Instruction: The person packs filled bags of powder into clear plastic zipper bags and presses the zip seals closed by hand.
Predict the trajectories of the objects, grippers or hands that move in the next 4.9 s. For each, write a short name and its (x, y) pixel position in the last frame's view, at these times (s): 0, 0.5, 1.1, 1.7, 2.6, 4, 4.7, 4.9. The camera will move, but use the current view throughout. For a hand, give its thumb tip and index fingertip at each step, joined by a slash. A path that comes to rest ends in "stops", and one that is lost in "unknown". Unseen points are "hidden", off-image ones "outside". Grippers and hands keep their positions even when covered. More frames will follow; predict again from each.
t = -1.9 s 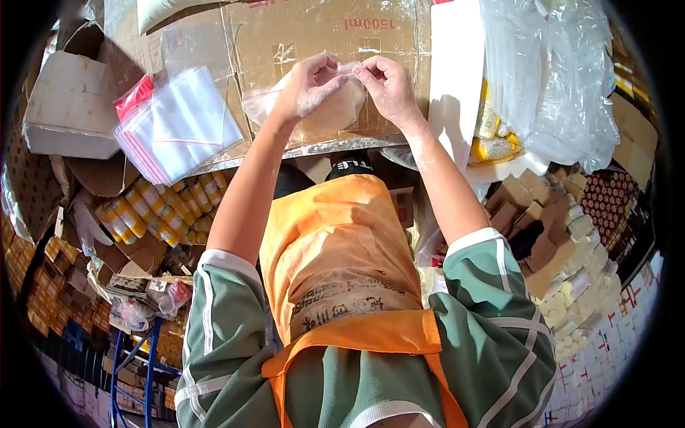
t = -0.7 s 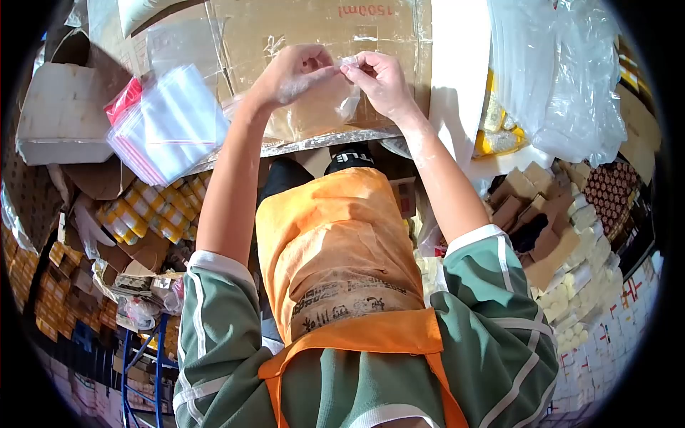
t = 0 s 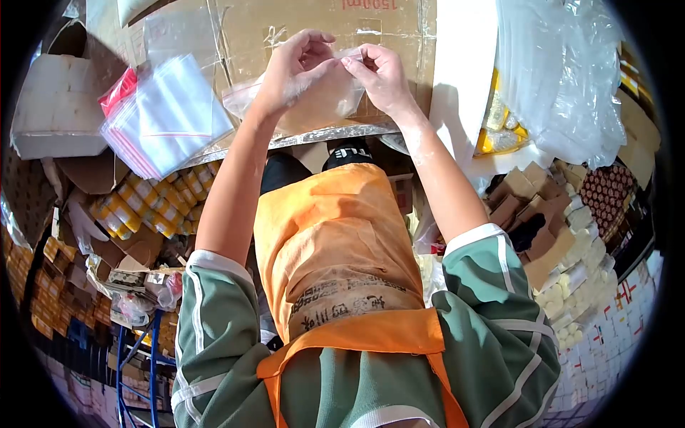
left hand: (336, 59)/(333, 47) (333, 67)/(326, 66) (326, 71)/(320, 64) (326, 71)/(322, 64) (322, 85)/(318, 77) (336, 84)/(330, 75) (281, 95)/(278, 88) (303, 90)/(299, 72)
right hand: (345, 60)/(345, 64) (345, 62)/(346, 64) (336, 66)/(331, 61) (338, 62)/(337, 60) (342, 80)/(344, 78) (346, 78)/(352, 75) stops

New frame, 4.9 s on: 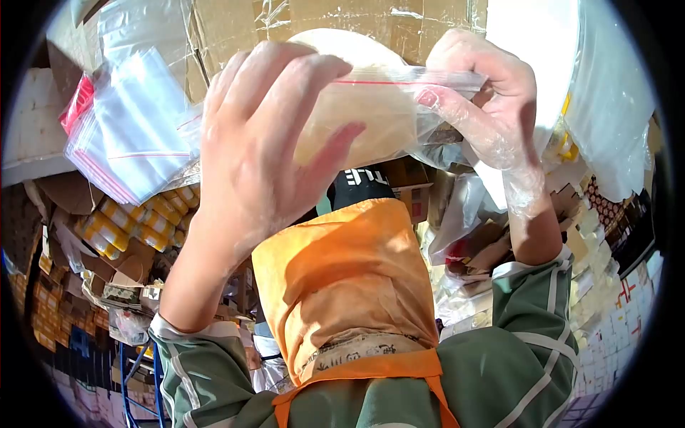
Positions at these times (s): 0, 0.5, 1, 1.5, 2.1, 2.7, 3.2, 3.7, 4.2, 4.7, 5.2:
powder pouch in a clear zipper bag: (348, 102) (351, 105) (359, 107) (376, 103) (312, 105) (328, 101) outside outside (343, 82) hidden hidden
clear zipper bag with red seal: (144, 80) (144, 80) (144, 80) (144, 80) (144, 80) (144, 80) (144, 80) (144, 80) (144, 80) (144, 80) (135, 121)
left hand: (331, 108)/(329, 75) (356, 95)/(342, 76) (379, 77)/(372, 64) (367, 81)/(369, 69) (210, 139)/(205, 136) (250, 200)/(192, 109) outside (307, 31)/(251, 11) (319, 87)/(320, 109) unknown
right hand: (422, 93)/(433, 90) (399, 70)/(398, 72) (399, 73)/(401, 66) (417, 79)/(420, 78) (428, 94)/(432, 94) (445, 175)/(456, 65) outside (316, 26)/outside (389, 95)/(359, 97) unknown

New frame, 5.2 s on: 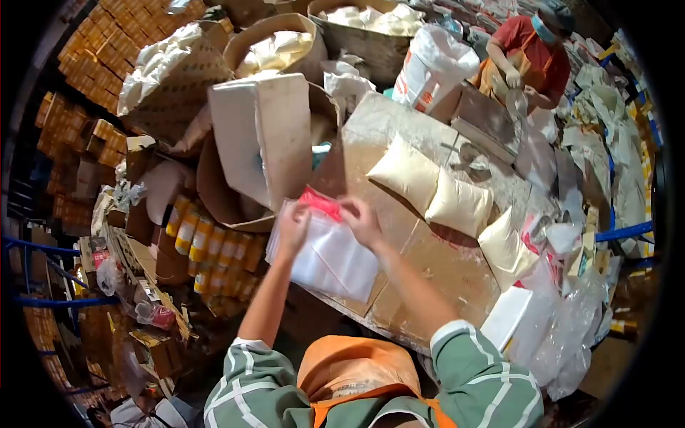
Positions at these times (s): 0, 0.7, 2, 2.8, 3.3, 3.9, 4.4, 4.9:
clear zipper bag with red seal: (334, 248) (346, 257) (387, 308) (422, 349) (401, 345) (395, 366) stops
left hand: (309, 212)/(307, 205) (337, 267)/(324, 260) (420, 368)/(417, 368) (450, 415)/(435, 415) (410, 396)/(402, 400) (377, 398)/(378, 398) (376, 408)/(376, 409) (374, 410)/(376, 410)
right hand: (341, 209)/(339, 203) (365, 291)/(371, 283) (412, 379)/(421, 370) (435, 422)/(434, 417) (396, 413)/(392, 408) (363, 402)/(375, 404) (363, 413)/(383, 409) (373, 417)/(380, 409)

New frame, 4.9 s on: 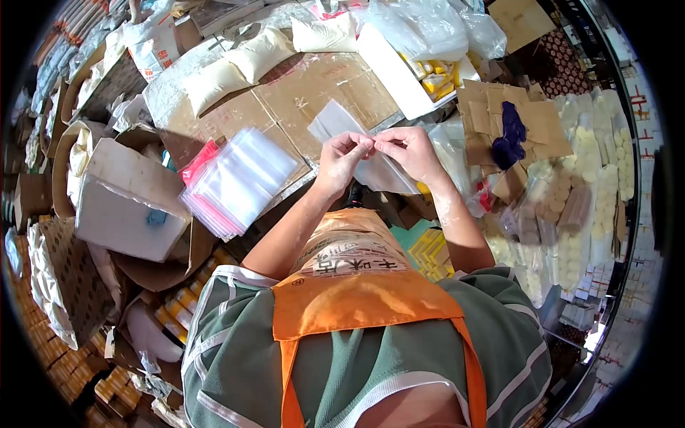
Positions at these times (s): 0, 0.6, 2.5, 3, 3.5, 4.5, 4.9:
clear zipper bag with red seal: (362, 152) (333, 134) (322, 118) (316, 121) (323, 123) (252, 119) (267, 70)
pouch of cream-colored powder: (324, 34) (324, 34) (324, 34) (323, 31) (318, 26) (330, 98) (328, 101)
left hand: (369, 143)/(371, 143) (378, 147)/(372, 174) (295, 145)/(291, 145) (326, 147)/(335, 156) (330, 151)/(338, 156) (256, 127)/(247, 126) (282, 102)/(276, 88)
right hand: (377, 146)/(372, 139) (367, 164)/(370, 165) (356, 96)/(358, 94) (321, 51)/(316, 27) (317, 28)/(315, 26) (333, 85)/(344, 90) (341, 84)/(335, 91)

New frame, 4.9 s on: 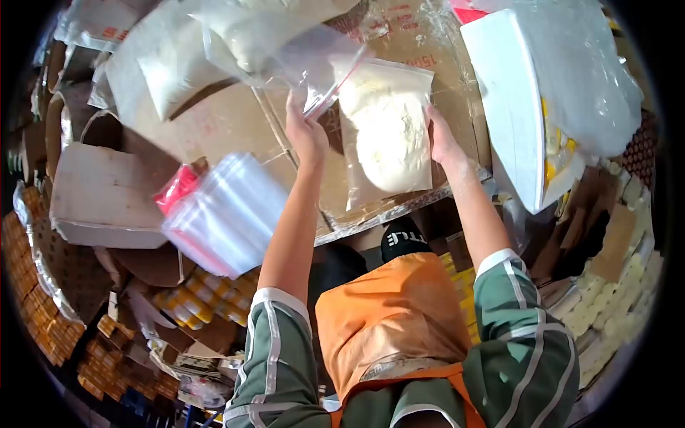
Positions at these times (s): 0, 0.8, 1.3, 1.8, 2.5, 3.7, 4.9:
clear zipper bag with red seal: (278, 48) (243, 118) (218, 117) (272, 103) (279, 112) (295, 111) (306, 118)
pouch of cream-colored powder: (387, 132) (350, 111) (345, 132) (380, 155) (357, 140) (340, 147) (333, 146)
left hand: (301, 117)/(292, 89) (297, 138)/(295, 128) (260, 140)/(241, 133) (300, 117)/(297, 112) (306, 134)/(298, 108) (345, 125)/(347, 122) (303, 153)/(305, 145)
right hand: (421, 105)/(404, 106) (382, 68)/(332, 92) (383, 85)/(347, 91) (424, 124)/(396, 119) (380, 121)/(373, 107) (325, 119)/(326, 107) (355, 111)/(350, 96)

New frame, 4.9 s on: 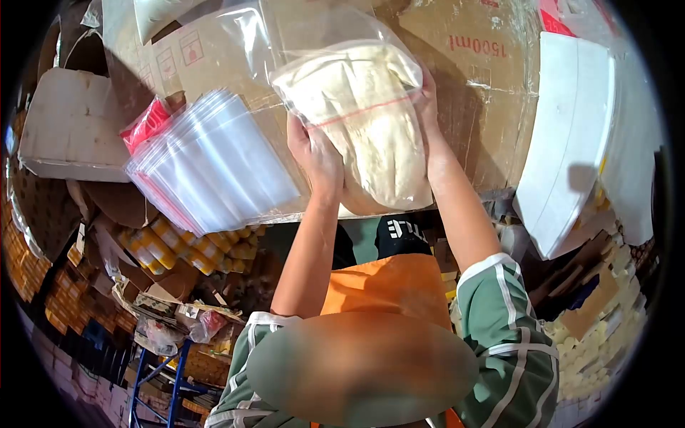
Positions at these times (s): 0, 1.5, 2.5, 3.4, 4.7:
clear zipper bag with red seal: (326, 66) (329, 114) (330, 78) (351, 79) (378, 101)
pouch of cream-colored powder: (364, 123) (401, 150) (324, 69) (351, 73) (372, 91)
left hand: (309, 112)/(315, 101) (386, 137)/(418, 144) (328, 114)/(312, 99) outside (402, 130)/(395, 115)
right hand: (397, 76)/(395, 54) (402, 100)/(408, 98) (412, 70)/(406, 45) (437, 118)/(435, 117) (443, 143)/(441, 136)

